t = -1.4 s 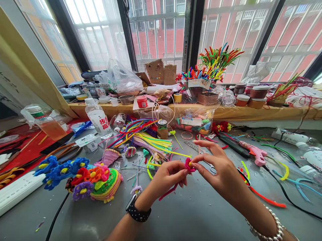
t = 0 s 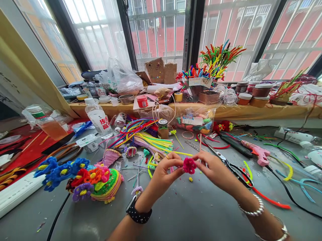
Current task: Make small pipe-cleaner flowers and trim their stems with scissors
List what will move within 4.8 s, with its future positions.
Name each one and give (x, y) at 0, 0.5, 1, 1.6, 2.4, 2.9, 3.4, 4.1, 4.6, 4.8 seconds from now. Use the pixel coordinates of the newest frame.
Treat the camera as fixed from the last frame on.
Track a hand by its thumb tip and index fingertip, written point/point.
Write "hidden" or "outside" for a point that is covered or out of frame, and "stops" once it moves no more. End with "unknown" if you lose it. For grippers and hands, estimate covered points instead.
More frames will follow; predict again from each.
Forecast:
magenta pipe-cleaner flower: (189, 165) (193, 173) (173, 152) (165, 147) (166, 145) (166, 146) (165, 146) (175, 151) (184, 158) (184, 158)
pink hot glue gun: (259, 152) (259, 152) (259, 152) (259, 152) (259, 152) (259, 151) (268, 136) (229, 151) (220, 157) (220, 157)
left hand: (187, 169)/(191, 168) (193, 178)/(196, 178) (178, 158)/(178, 158) (169, 152)/(169, 152) (169, 151)/(170, 150) (170, 151)/(171, 151) (169, 151)/(170, 151) (180, 159)/(180, 157) (187, 165)/(189, 162) (187, 166)/(189, 163)
right hand: (196, 162)/(191, 165) (193, 165)/(194, 173) (180, 176)/(180, 178) (177, 177)/(176, 183) (258, 147)/(262, 152) (256, 153)/(262, 159) (265, 144)/(269, 142) (233, 166)/(232, 155) (227, 173)/(225, 161) (228, 173)/(226, 161)

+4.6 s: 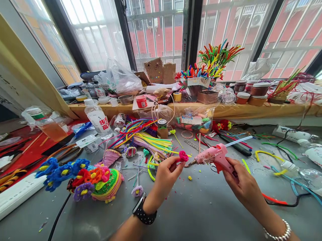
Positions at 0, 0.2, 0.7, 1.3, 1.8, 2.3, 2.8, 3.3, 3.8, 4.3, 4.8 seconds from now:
magenta pipe-cleaner flower: (183, 157) (183, 157) (184, 157) (183, 157) (180, 154) (179, 153) (179, 153) (179, 153) (179, 153) (179, 154) (174, 150)
pink hot glue gun: (215, 155) (215, 155) (215, 154) (215, 154) (220, 153) (230, 150) (240, 158) (243, 158) (243, 158) (243, 158) (243, 149)
left hand: (185, 164)/(188, 161) (186, 165)/(188, 162) (187, 166)/(188, 162) (188, 166)/(187, 164) (184, 164)/(184, 163) (183, 162)/(182, 163) (183, 162)/(182, 164) (183, 162)/(182, 163) (183, 162)/(182, 163) (183, 162)/(182, 164) (179, 159)/(178, 160)
right hand: (226, 171)/(223, 160) (226, 171)/(225, 160) (226, 171)/(225, 160) (227, 170)/(226, 158) (224, 168)/(225, 159) (232, 164)/(227, 156) (226, 170)/(234, 172) (230, 173)/(234, 173) (232, 172)/(233, 171) (228, 172)/(235, 175) (221, 162)/(227, 164)

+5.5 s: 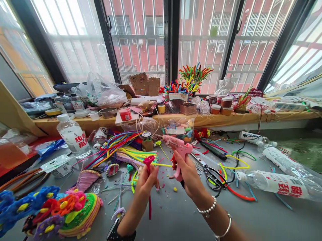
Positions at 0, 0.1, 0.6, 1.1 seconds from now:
magenta pipe-cleaner flower: (155, 163) (154, 162) (169, 178) (161, 213)
pink hot glue gun: (179, 147) (177, 149) (179, 150) (163, 160)
right hand: (176, 153)/(174, 157) (174, 154)/(172, 159) (175, 158)/(174, 157) (165, 170)/(163, 164)

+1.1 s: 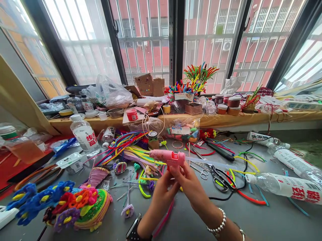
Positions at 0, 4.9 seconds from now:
pink hot glue gun: (170, 159) (145, 149)
left hand: (181, 180)/(181, 170) (160, 166)/(158, 163)

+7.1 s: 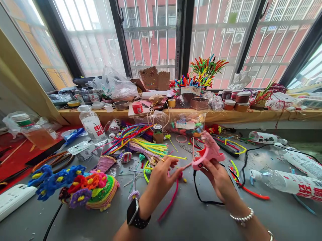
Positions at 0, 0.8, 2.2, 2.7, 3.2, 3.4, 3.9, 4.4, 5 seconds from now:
magenta pipe-cleaner flower: (179, 177) (178, 179) (172, 178) stops
pink hot glue gun: (210, 149) (212, 151) (205, 157) (204, 155) (213, 151) (214, 151) (209, 153) (209, 155) (207, 156)
small silver scissors: (204, 166) (204, 166) (204, 166) (204, 166) (204, 166) (204, 166) (204, 166) (203, 168) (201, 181)
left hand: (183, 171)/(181, 166) (177, 184)/(173, 185) (185, 184)/(187, 182) (176, 176)/(178, 176) (190, 177)/(191, 173) (201, 170)/(203, 168) (198, 169)/(198, 169) (198, 175)/(196, 170) (195, 180)/(194, 172)
right hand: (206, 160)/(201, 158) (216, 156)/(212, 165) (210, 161)/(207, 163) (206, 165)/(207, 158) (213, 159)/(215, 156) (214, 159)/(214, 156) (212, 161)/(212, 158) (211, 162)/(211, 158) (209, 164)/(211, 158)

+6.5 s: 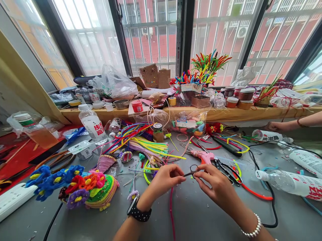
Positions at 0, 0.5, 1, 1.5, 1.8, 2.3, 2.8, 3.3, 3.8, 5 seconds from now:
magenta pipe-cleaner flower: (172, 188) (172, 188) (172, 188) (176, 178) (187, 175) (178, 161) (164, 150) (159, 146) (157, 140) (160, 140)
small silver scissors: (190, 173) (190, 176) (193, 173) (205, 164) (205, 166) (191, 181) (191, 179) (193, 174) (181, 199) (181, 202)
left hand: (187, 180)/(184, 178) (187, 181)/(185, 180) (175, 164)/(176, 176) (175, 184)/(175, 186) (188, 176)/(188, 181) (185, 168)/(185, 169) (178, 162)/(181, 165) (180, 164)/(178, 166) (173, 158)/(175, 161) (176, 161)/(177, 164)
right hand: (200, 178)/(194, 177) (199, 176)/(195, 173) (202, 174)/(200, 174) (203, 170)/(202, 175) (200, 174)/(199, 183) (185, 188)/(184, 192) (187, 187)/(190, 195) (192, 182)/(193, 194) (195, 216)/(179, 223) (192, 219)/(186, 227)

